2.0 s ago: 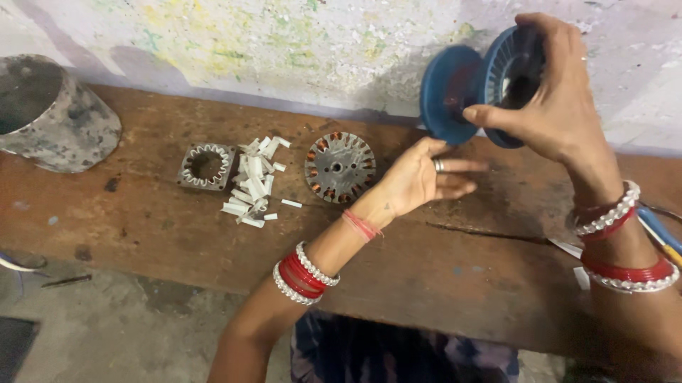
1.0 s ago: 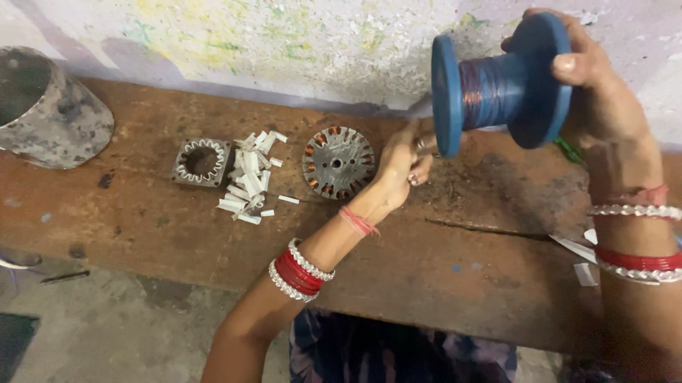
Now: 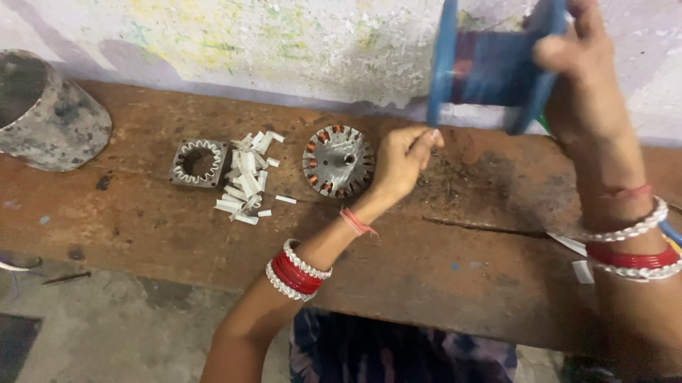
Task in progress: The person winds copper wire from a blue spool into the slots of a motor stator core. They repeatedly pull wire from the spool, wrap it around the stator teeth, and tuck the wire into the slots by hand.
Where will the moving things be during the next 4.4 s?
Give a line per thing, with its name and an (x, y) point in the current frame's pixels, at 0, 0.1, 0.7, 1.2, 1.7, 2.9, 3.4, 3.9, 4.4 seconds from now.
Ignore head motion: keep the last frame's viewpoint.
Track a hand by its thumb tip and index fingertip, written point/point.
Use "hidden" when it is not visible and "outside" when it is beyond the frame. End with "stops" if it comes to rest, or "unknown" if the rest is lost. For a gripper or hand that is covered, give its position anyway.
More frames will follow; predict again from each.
blue wire spool: (493, 66) (485, 81) (471, 121) (474, 130) stops
thin copper wire strand: hidden hidden hidden hidden (367, 134) (367, 143) (377, 142) (383, 146) (373, 136)
left hand: (433, 135)/(442, 140) (440, 140)/(444, 145) (420, 150)/(428, 129) (429, 128)/(452, 101) (353, 109)/(353, 108) (351, 125)/(354, 125) (366, 139)/(359, 133) (371, 149)/(364, 139) (351, 123)/(346, 127)
right hand: (531, 67)/outside (494, 85)/outside (451, 150)/(475, 67) (442, 129)/(435, 119) (383, 167)/(380, 155) (395, 155)/(387, 153) (408, 147)/(392, 144) stops

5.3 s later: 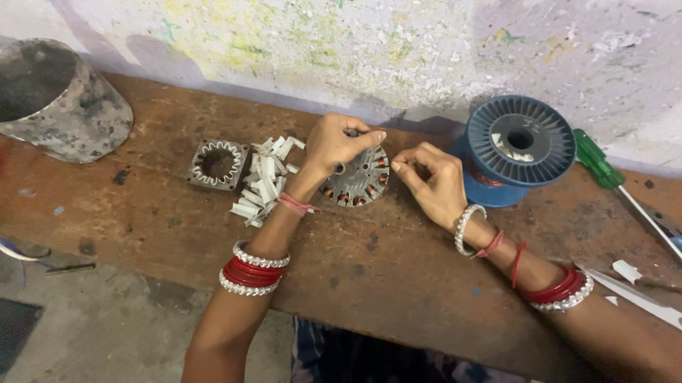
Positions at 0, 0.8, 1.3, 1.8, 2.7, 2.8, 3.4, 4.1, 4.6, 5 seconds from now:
thin copper wire strand: (390, 153) (400, 132) (390, 126) (385, 126) (383, 125) (383, 125) (382, 145) (389, 145) (393, 138) (381, 145)
left hand: (381, 137)/(373, 137) (385, 139)/(376, 141) (383, 131)/(375, 139) (377, 131)/(371, 141) (378, 127)/(370, 142) (378, 126)/(364, 148) (373, 129)/(371, 139) (376, 132)/(373, 135) (367, 128)/(365, 132) (380, 135)/(366, 142)
right hand: (398, 167)/(400, 162) (416, 158)/(415, 139) (438, 169)/(440, 158) (442, 167)/(443, 151) (440, 166)/(436, 142) (438, 169)/(435, 144) (395, 166)/(389, 148) (401, 159)/(404, 157) (419, 151)/(416, 138) (386, 178)/(386, 147)

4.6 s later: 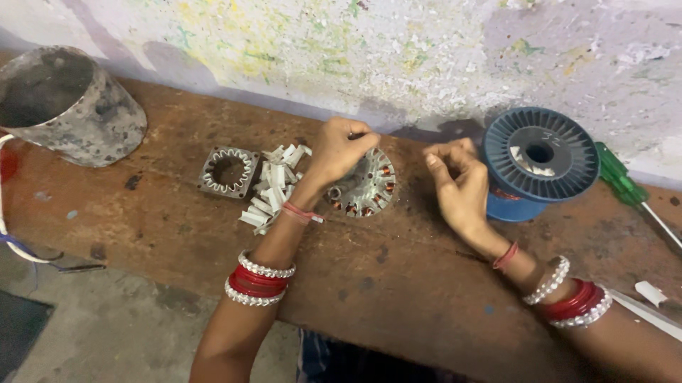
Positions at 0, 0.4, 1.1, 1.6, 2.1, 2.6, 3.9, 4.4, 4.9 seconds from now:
thin copper wire strand: (405, 146) (392, 153) (398, 163) (405, 153) (402, 137) (387, 139) (404, 144) (391, 154) (394, 155)
left hand: (378, 135)/(376, 139) (391, 143)/(377, 149) (388, 142)/(376, 155) (379, 144)/(372, 152) (382, 137)/(366, 154) (377, 133)/(362, 150) (387, 167)/(388, 154) (387, 152)/(388, 147) (388, 152)/(384, 149)
right hand: (431, 160)/(429, 147) (397, 187)/(397, 156) (415, 175)/(408, 175) (432, 157)/(424, 162) (420, 164)/(423, 140) (400, 178)/(391, 152) (425, 152)/(420, 136) (411, 172)/(391, 162) (399, 158)/(398, 150)

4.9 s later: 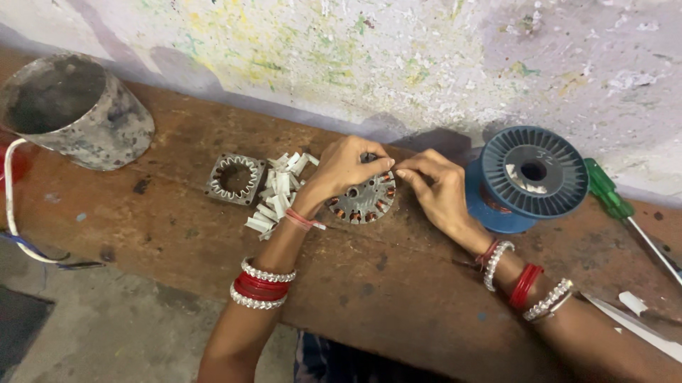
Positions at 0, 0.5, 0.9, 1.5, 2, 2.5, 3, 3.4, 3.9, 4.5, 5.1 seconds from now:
thin copper wire strand: (395, 168) (396, 169) (400, 167) (406, 166) (404, 157) (386, 167) (391, 176) (404, 166) (389, 169) (391, 176) (403, 163)
left hand: (390, 165)/(386, 162) (394, 166)/(392, 163) (383, 164)/(385, 162) (384, 172)/(386, 175) (376, 164)/(376, 166) (378, 166)/(379, 171) (380, 167)/(378, 170) (388, 168)/(381, 172) (382, 167)/(379, 168) stops
right hand: (401, 172)/(400, 163) (399, 173)/(402, 168) (412, 168)/(413, 164) (421, 161)/(424, 158) (429, 162)/(432, 141) (406, 191)/(389, 170) (398, 185)/(398, 179) (417, 166)/(418, 165) (393, 187)/(388, 160) (397, 185)/(395, 184) (420, 162)/(418, 165)

